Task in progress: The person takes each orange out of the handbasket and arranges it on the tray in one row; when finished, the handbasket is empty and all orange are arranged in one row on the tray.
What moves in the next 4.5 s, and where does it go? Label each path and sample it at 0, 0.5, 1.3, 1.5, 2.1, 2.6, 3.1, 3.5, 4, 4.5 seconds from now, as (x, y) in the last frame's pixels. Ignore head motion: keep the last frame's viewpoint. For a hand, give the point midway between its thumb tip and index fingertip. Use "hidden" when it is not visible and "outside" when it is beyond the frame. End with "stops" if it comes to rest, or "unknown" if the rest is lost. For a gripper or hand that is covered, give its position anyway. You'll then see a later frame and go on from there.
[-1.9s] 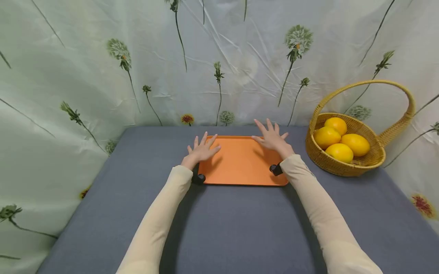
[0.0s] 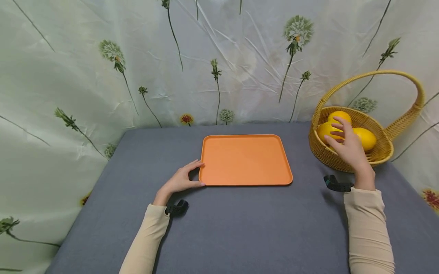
yellow-orange orange: (344, 150) (344, 150) (342, 148) (342, 148) (342, 147) (344, 144) (342, 138) (339, 132) (332, 130) (313, 129)
right hand: (330, 126) (355, 129) (341, 141) (340, 142) (340, 144) (343, 141) (343, 133) (340, 129) (333, 128) (313, 130)

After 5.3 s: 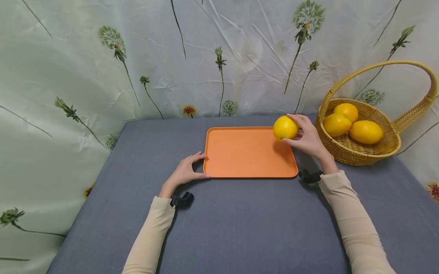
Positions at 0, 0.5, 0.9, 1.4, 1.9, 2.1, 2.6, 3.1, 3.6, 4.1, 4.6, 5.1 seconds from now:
yellow-orange orange: (286, 129) (274, 130) (265, 129) (251, 131) (239, 134) (236, 134) (226, 130) (217, 130) stops
right hand: (284, 127) (273, 129) (263, 128) (249, 129) (236, 132) (233, 131) (224, 129) (216, 129) (213, 128) (214, 129) (225, 131) (239, 130)

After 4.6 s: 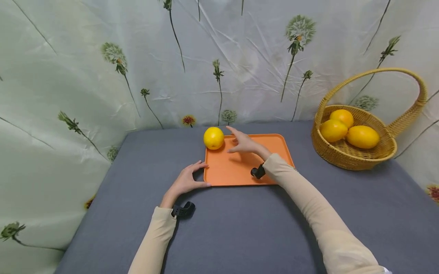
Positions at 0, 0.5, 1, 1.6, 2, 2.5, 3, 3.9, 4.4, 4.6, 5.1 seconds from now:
right hand: (224, 139) (237, 137) (263, 132) (303, 129) (327, 126) (340, 126) (336, 127) (334, 121) (329, 120) (330, 120) (336, 120)

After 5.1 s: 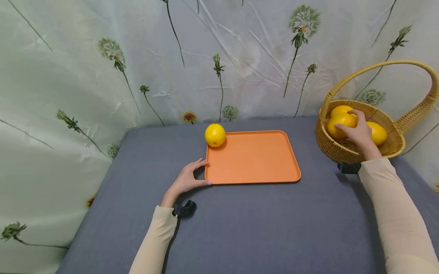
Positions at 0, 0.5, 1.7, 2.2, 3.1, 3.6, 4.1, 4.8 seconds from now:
yellow-orange orange: (342, 126) (346, 127) (340, 123) (327, 119) (296, 123) (278, 125) (265, 126) (254, 129)
right hand: (342, 116) (346, 116) (346, 115) (333, 113) (300, 116) (279, 117) (267, 118) (254, 121)

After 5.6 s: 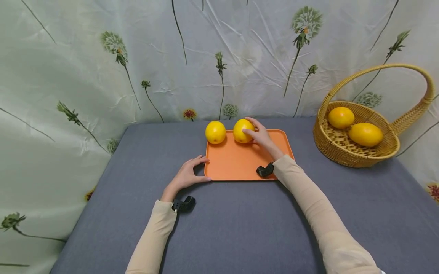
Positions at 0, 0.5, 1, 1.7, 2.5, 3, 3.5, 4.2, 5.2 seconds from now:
yellow-orange orange: (244, 131) (241, 130) (235, 131) stops
right hand: (242, 123) (240, 122) (236, 122) (235, 122) (240, 122) (253, 123) (265, 122) (288, 124) (334, 124)

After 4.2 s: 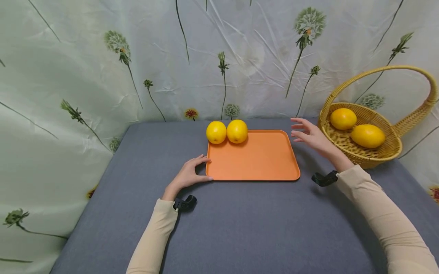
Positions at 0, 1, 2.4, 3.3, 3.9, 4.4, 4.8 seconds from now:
right hand: (290, 125) (336, 125) (367, 125) (362, 131) (359, 132) (359, 131) (363, 126)

